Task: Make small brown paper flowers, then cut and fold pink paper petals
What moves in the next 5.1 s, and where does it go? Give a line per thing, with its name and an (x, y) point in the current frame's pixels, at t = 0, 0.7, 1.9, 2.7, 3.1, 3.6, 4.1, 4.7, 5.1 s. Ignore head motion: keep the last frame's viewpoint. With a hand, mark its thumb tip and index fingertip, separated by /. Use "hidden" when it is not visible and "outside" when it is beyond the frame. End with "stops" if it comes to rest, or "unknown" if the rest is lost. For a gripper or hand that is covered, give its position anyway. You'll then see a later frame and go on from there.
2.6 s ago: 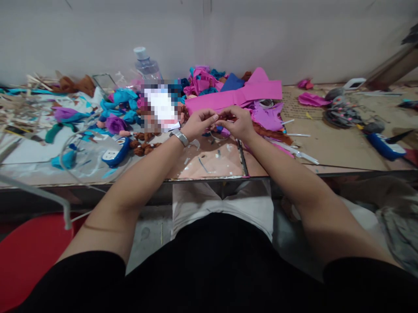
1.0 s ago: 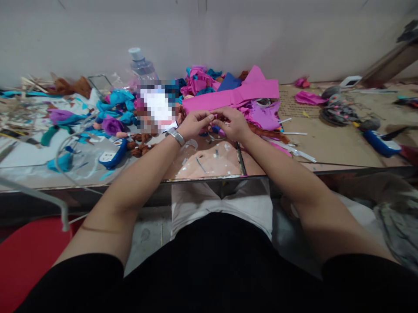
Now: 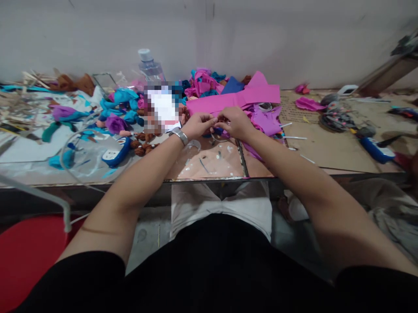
left hand: (221, 117)/(215, 126) (221, 119)/(217, 124) (223, 125)/(218, 116) (222, 122)/(217, 116) (224, 124)/(219, 119) (224, 126)/(219, 119) (223, 123)/(220, 119) (224, 124)/(223, 113) (224, 124)/(221, 113)
right hand: (213, 124)/(216, 121) (216, 124)/(215, 119) (217, 121)/(220, 119) stops

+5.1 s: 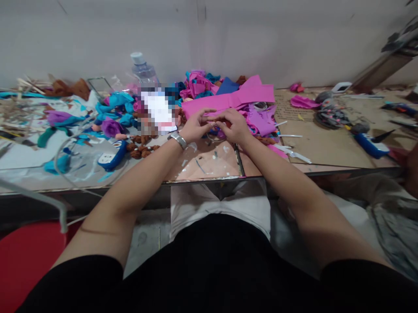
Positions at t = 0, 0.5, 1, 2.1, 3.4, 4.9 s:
left hand: (219, 124)/(217, 114) (219, 122)/(216, 122) (217, 121)/(216, 122) (218, 120)/(216, 119) (218, 122)/(219, 124) (217, 121)/(216, 114)

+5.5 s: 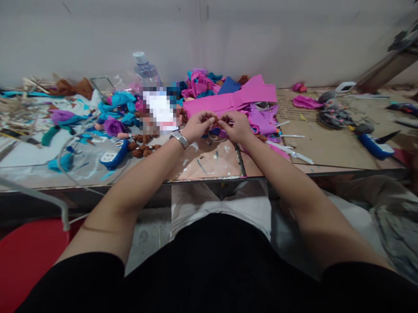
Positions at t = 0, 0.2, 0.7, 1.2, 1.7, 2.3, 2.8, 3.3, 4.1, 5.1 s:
left hand: (217, 119)/(216, 118) (219, 120)/(217, 118) (221, 123)/(217, 120) (220, 122)/(218, 120) (222, 125)/(220, 120) (217, 121)/(215, 116) (217, 122)/(215, 117) (219, 122)/(218, 120) (220, 122)/(218, 122) (223, 125)/(219, 128)

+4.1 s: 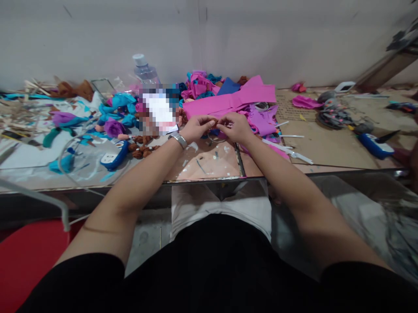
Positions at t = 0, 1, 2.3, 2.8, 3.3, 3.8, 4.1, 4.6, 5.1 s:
left hand: (219, 123)/(218, 123) (222, 126)/(219, 128) (216, 122)/(212, 116) (218, 127)/(214, 118) (218, 127)/(216, 119) (219, 128)/(218, 120) (217, 124)/(217, 119) stops

